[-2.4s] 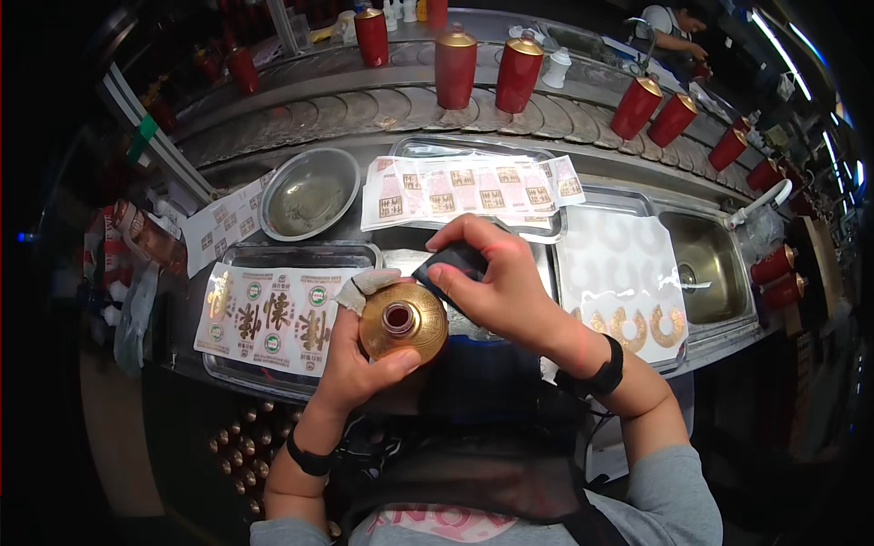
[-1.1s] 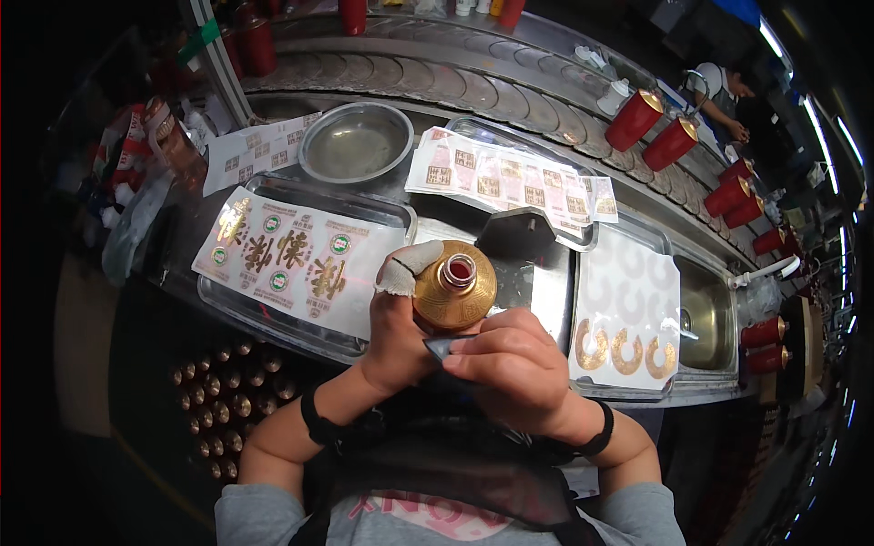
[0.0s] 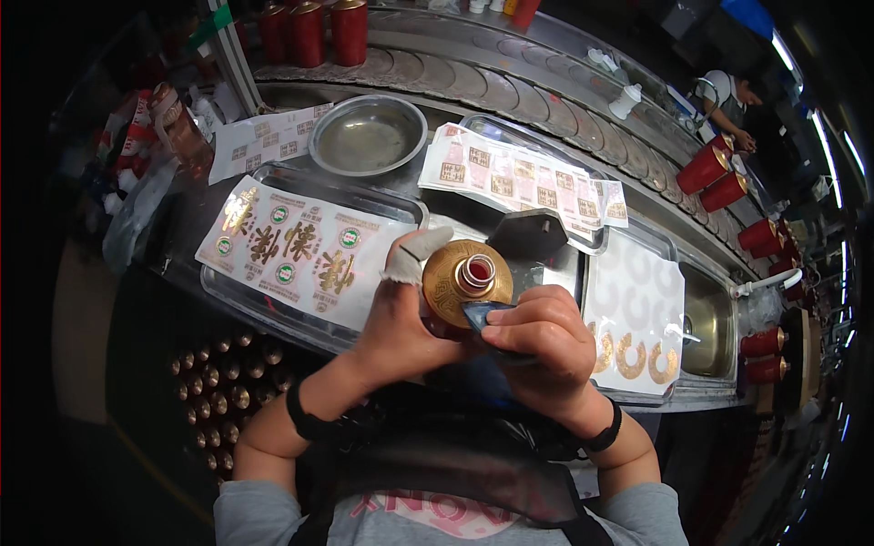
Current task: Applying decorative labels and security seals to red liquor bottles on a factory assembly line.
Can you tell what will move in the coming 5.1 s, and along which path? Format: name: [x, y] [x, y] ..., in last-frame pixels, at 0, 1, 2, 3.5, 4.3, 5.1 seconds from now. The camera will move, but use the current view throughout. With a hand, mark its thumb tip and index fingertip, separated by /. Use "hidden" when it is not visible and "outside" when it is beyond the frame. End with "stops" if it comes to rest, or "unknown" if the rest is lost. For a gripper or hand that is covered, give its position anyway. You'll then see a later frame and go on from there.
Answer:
red liquor bottle with gold top: [462, 291] [415, 268] [399, 262] [387, 269] [385, 244] [486, 283]
dark blue squeegee: [492, 322] [440, 300] [461, 301] [425, 210] [471, 310] hidden
left hand: [483, 327]/[452, 245] [442, 310]/[398, 220] [421, 307]/[400, 223] [393, 333]/[397, 226] [410, 264]/[372, 193] [519, 262]/[478, 237]
right hand: [488, 341]/[492, 333] [439, 314]/[440, 299] [445, 313]/[440, 288] [408, 214]/[416, 198] [466, 313]/[478, 284] [472, 379]/[522, 294]

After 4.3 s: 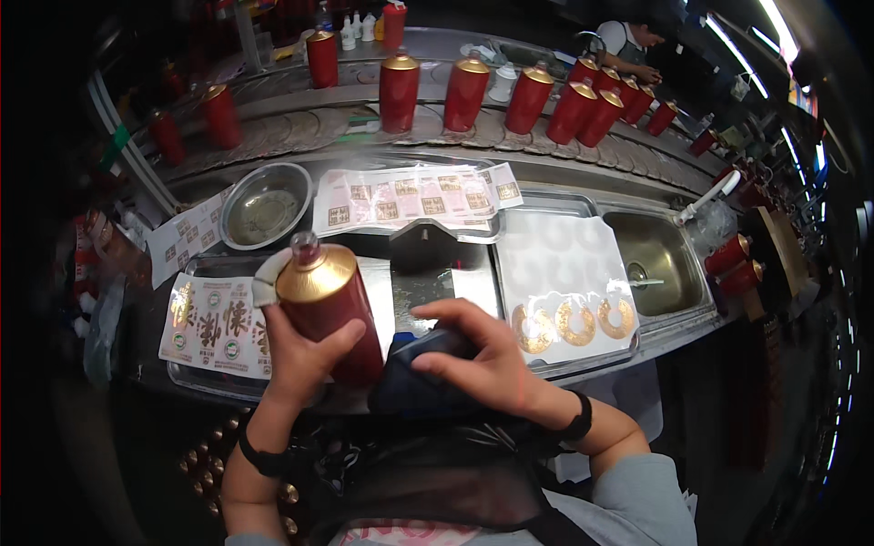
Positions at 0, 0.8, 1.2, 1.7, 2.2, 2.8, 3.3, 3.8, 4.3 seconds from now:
red liquor bottle with gold top: [332, 311] [438, 317] [425, 315] [428, 319] [432, 306] stops
dark blue squeegee: [430, 349] hidden hidden hidden hidden [506, 413] [523, 371] [528, 401] [496, 295]
large gold character decal with green seal: [264, 337] [264, 337] [264, 337] [272, 329] [300, 307] [375, 323] [438, 348] [466, 359] [437, 307]
left hand: [360, 323]/[305, 264] [463, 285]/[419, 270] [303, 293]/[300, 265] [282, 288]/[284, 272] [294, 296]/[306, 275] [376, 347]/[349, 277] [410, 391]/[386, 313] [438, 401]/[431, 317] [394, 393]/[374, 325]
right hand: [426, 354]/[429, 323] [458, 407]/[477, 312] [455, 407]/[480, 307] [459, 407]/[481, 306] [477, 366]/[474, 351] [455, 357]/[424, 383] [487, 317]/[456, 304] [489, 332]/[442, 358] [467, 300]/[456, 260]

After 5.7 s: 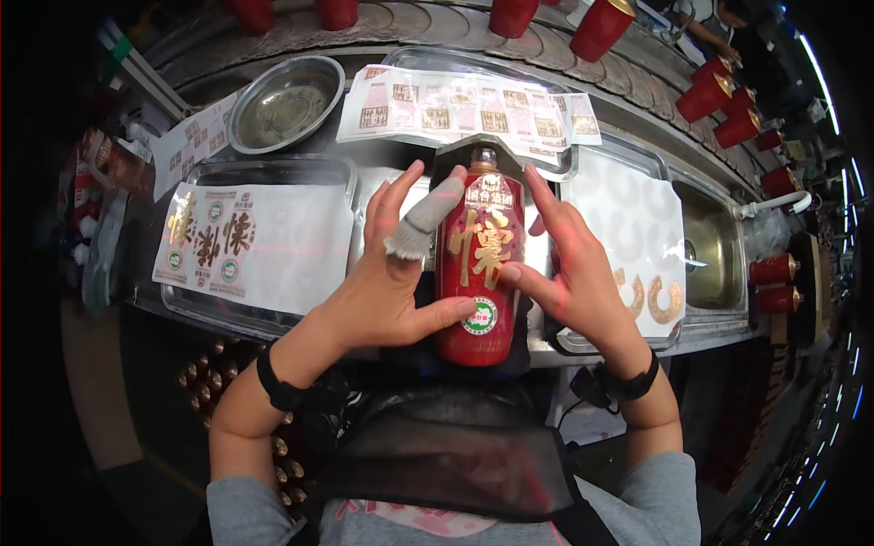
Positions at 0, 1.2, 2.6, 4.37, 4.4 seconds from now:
left hand: [471, 311]/[464, 199] [467, 341]/[455, 218] [466, 326]/[464, 220] [464, 326]/[470, 226] [463, 329]/[471, 229]
right hand: [497, 281]/[521, 179] [486, 327]/[498, 224] stops

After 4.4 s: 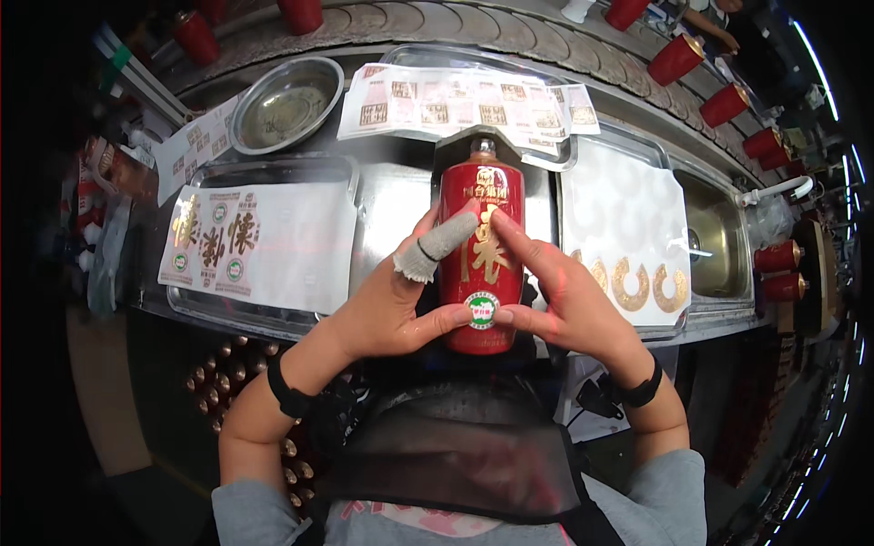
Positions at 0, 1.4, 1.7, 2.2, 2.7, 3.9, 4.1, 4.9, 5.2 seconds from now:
dark blue squeegee: hidden hidden hidden [530, 299] [520, 181] [536, 352] [533, 340] [518, 283] [533, 254]
left hand: [469, 317]/[474, 214] [471, 319]/[477, 216] [467, 325]/[459, 209] [463, 334]/[430, 197] [469, 336]/[430, 202] [460, 329]/[423, 217] [459, 340]/[425, 218] [451, 346]/[429, 235] [455, 349]/[432, 236]
right hand: [496, 319]/[499, 212] [494, 321]/[500, 215] [552, 237]/[555, 189] [517, 301]/[531, 261] [508, 184]/[518, 155] [506, 329]/[531, 310] [508, 334]/[527, 317] [524, 278]/[543, 251] [539, 234]/[554, 214]

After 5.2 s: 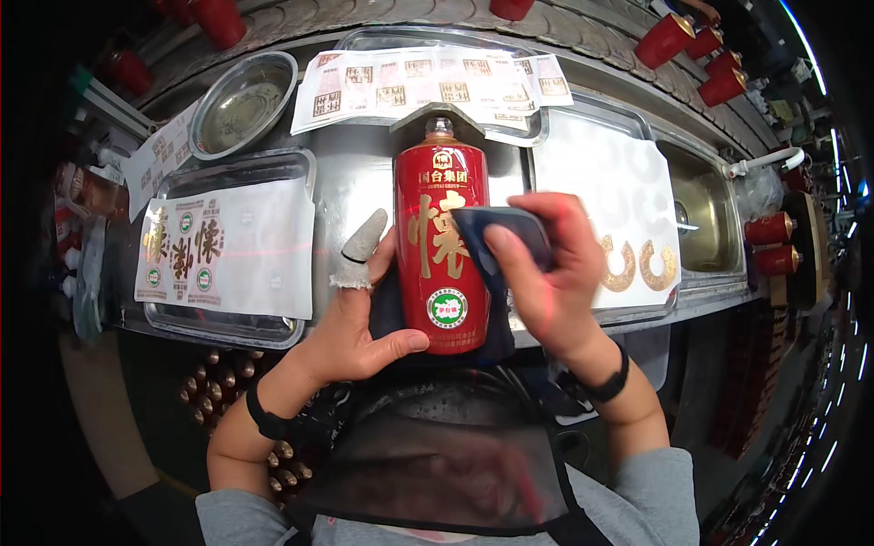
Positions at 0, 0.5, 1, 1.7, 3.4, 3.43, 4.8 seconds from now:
dark blue squeegee: [501, 242] [511, 157] [457, 344] [471, 373] [451, 336] [454, 364] [511, 355]
large gold character decal with green seal: [442, 235] [447, 237] [477, 230] [477, 229] [430, 229] [433, 230] [486, 238]
left hand: [425, 347]/[393, 228] [428, 362]/[387, 231] [441, 342]/[399, 232] [435, 340]/[393, 235] [436, 330]/[408, 222] [437, 328]/[411, 222] [446, 334]/[473, 253]
right hand: [507, 219]/[523, 195] [493, 155]/[502, 128] [475, 357]/[460, 350] [491, 373]/[481, 368] [467, 320]/[469, 322] [464, 375]/[466, 386] [513, 352]/[516, 326]

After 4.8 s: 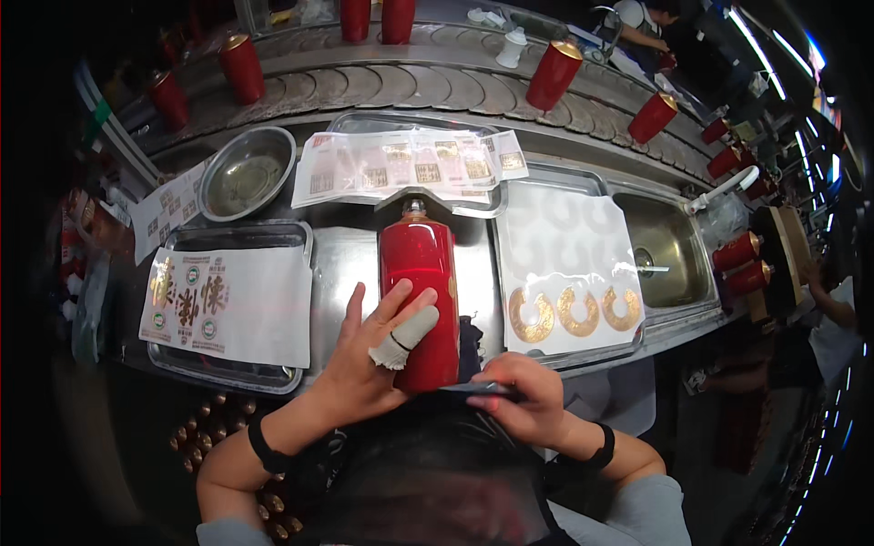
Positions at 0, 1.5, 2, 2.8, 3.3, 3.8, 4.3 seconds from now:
dark blue squeegee: [481, 390] [559, 196] [574, 213] [587, 306] hidden hidden hidden
small square gold decal: [511, 160] [543, 156] [554, 183] [507, 287] [408, 277] [402, 262] [411, 264]
left hand: [424, 377]/[440, 304] [381, 375]/[363, 288] [384, 380]/[365, 291] [426, 391]/[442, 298] [422, 337]/[365, 236] [423, 397]/[389, 268] [422, 394]/[389, 264]
right hand: [483, 389]/[482, 365] [555, 158]/[555, 162] [570, 188]/[573, 187] [542, 268]/[543, 256] [418, 258]/[422, 249] [432, 319]/[424, 255] [433, 324]/[427, 256]

